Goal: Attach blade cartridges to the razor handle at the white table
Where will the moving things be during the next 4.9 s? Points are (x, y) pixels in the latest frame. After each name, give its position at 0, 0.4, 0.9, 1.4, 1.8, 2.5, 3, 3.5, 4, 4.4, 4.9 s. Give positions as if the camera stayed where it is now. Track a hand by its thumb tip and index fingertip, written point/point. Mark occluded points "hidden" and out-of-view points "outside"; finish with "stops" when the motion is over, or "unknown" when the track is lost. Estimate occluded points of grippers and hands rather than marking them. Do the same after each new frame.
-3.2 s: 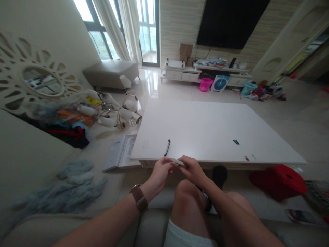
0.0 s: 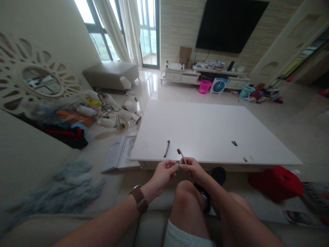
white toothbrush-like handle with dark head: (184, 160) (185, 160) (185, 161) (186, 159) (187, 159) (190, 156) (188, 158) (224, 150) (246, 153) (241, 146) (214, 139)
small green-black blade cartridge: (177, 163) (179, 163) (179, 163) (179, 163) (180, 165) (181, 163) (177, 163) (214, 139) (235, 145) (232, 143) (230, 143)
left hand: (182, 164)/(178, 166) (183, 165)/(179, 166) (183, 165)/(180, 168) (183, 166)/(180, 168) (185, 166)/(183, 169) (180, 162)/(178, 163) (177, 158)/(173, 161) (183, 172)/(180, 167) (180, 215)/(193, 196) (179, 208)/(194, 194) (180, 212)/(190, 192)
right hand: (179, 166)/(181, 167) (179, 166)/(181, 167) (179, 167)/(179, 164) (180, 168)/(179, 164) (181, 164)/(180, 163) (182, 161)/(183, 160) (180, 165)/(182, 163) (215, 142)/(218, 142) (237, 148)/(240, 149) (234, 145)/(236, 145) (211, 138)/(211, 138)

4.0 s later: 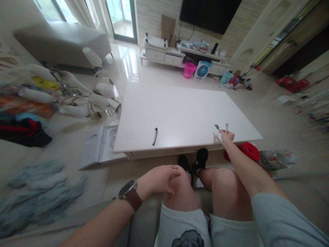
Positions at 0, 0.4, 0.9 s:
white toothbrush-like handle with dark head: (226, 134) (221, 129) (199, 124)
right hand: (219, 131)/(221, 131) (215, 128)/(217, 128) (197, 123)/(197, 123)

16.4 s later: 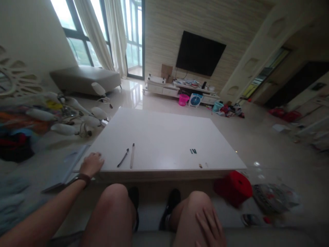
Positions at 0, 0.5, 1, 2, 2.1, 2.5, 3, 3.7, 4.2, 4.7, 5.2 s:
small green-black blade cartridge: (191, 151) (191, 151) (191, 151) (184, 159) (176, 155) (164, 139) (160, 140) (165, 138) (164, 139) (162, 140) (161, 139)
right hand: (199, 236)/(196, 217) (203, 239)/(201, 217) (202, 230)/(200, 208) (185, 160)/(183, 158) (178, 155)/(177, 154) (165, 141)/(165, 140) (163, 141)/(160, 140) (166, 138)/(168, 138) (165, 140)/(166, 139) (163, 140)/(165, 140) (162, 139)/(163, 140)

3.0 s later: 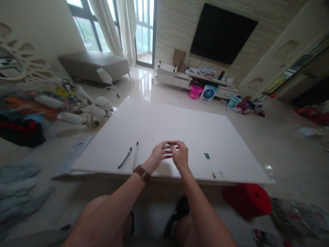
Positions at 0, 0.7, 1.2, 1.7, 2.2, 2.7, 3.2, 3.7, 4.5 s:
small green-black blade cartridge: (169, 143) (175, 142) (174, 143) (171, 144) (170, 142) (166, 145) stops
right hand: (172, 144)/(169, 143) (177, 142)/(179, 141) (174, 143)/(177, 143) (173, 144)/(175, 143) (171, 142)/(172, 142) (170, 145)/(166, 143) stops

